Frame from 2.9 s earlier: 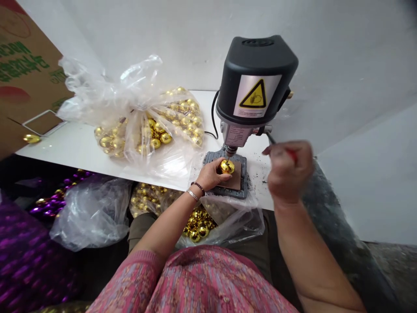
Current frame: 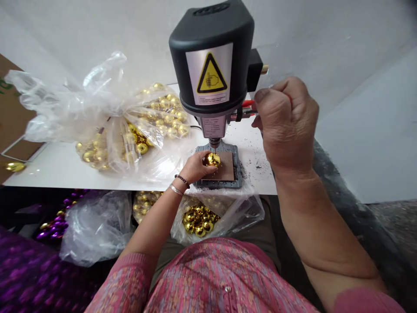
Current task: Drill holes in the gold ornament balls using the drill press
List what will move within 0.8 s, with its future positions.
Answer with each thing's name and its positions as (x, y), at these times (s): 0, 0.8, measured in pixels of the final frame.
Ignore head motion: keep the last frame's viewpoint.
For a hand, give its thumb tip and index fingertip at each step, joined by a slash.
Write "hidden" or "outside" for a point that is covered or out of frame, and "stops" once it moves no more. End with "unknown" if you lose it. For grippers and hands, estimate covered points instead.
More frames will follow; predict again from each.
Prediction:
drill press lever with red grip: (250, 104) (261, 144)
right hand: (262, 87)/(260, 108) (250, 144)/(249, 144)

